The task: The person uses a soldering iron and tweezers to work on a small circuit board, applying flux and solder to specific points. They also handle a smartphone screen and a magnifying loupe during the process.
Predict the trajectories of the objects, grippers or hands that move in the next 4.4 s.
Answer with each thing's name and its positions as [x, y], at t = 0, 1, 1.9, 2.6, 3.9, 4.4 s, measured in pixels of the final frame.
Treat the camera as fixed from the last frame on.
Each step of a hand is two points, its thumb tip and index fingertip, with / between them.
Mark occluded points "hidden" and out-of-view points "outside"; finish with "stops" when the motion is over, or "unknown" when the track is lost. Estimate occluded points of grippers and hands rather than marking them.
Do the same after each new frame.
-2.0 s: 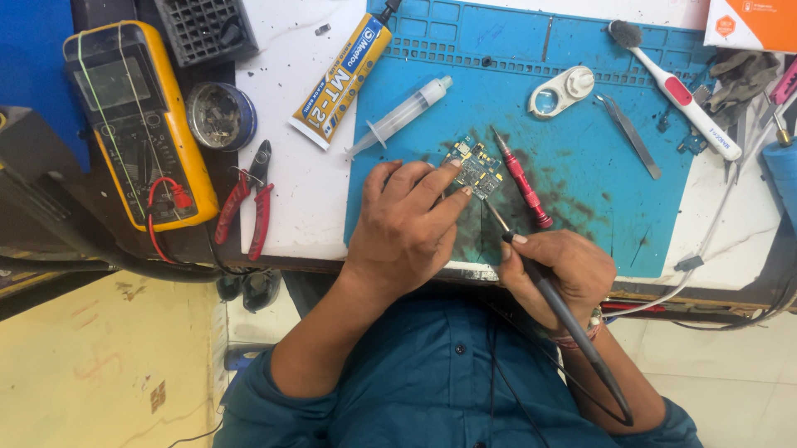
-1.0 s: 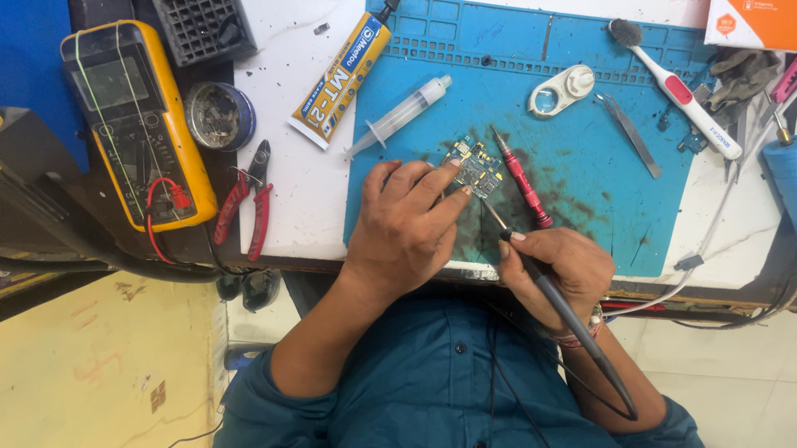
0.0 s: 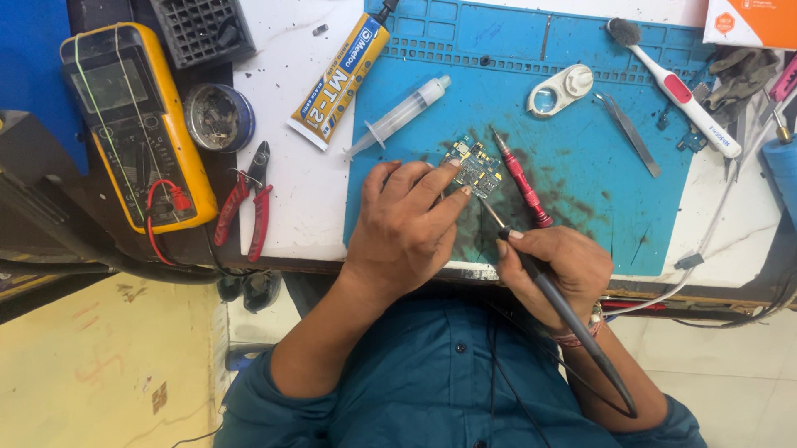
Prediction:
small circuit board: [472, 168] [479, 173] [450, 178] stops
left hand: [448, 214]/[460, 191] [454, 211]/[474, 163] [452, 214]/[454, 184] stops
right hand: [502, 243]/[516, 235] [528, 244]/[546, 237] [497, 222]/[515, 215] stops

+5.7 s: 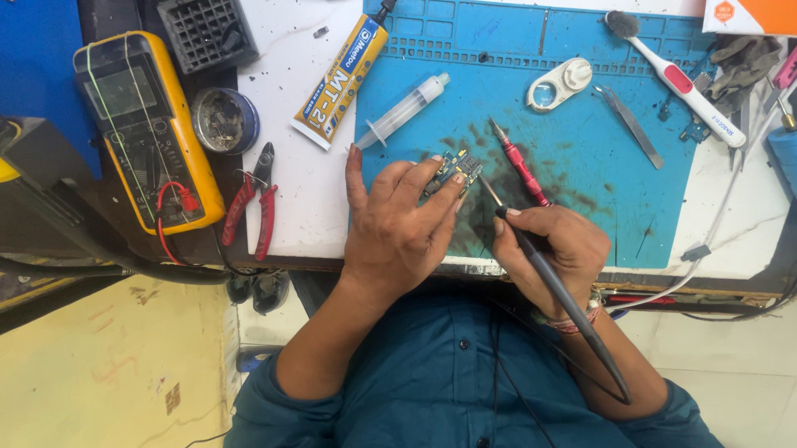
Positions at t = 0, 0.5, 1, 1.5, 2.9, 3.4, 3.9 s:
left hand: [456, 208]/[458, 179] [455, 208]/[457, 177] [456, 207]/[457, 178] [455, 207]/[457, 178] [439, 211]/[459, 176] stops

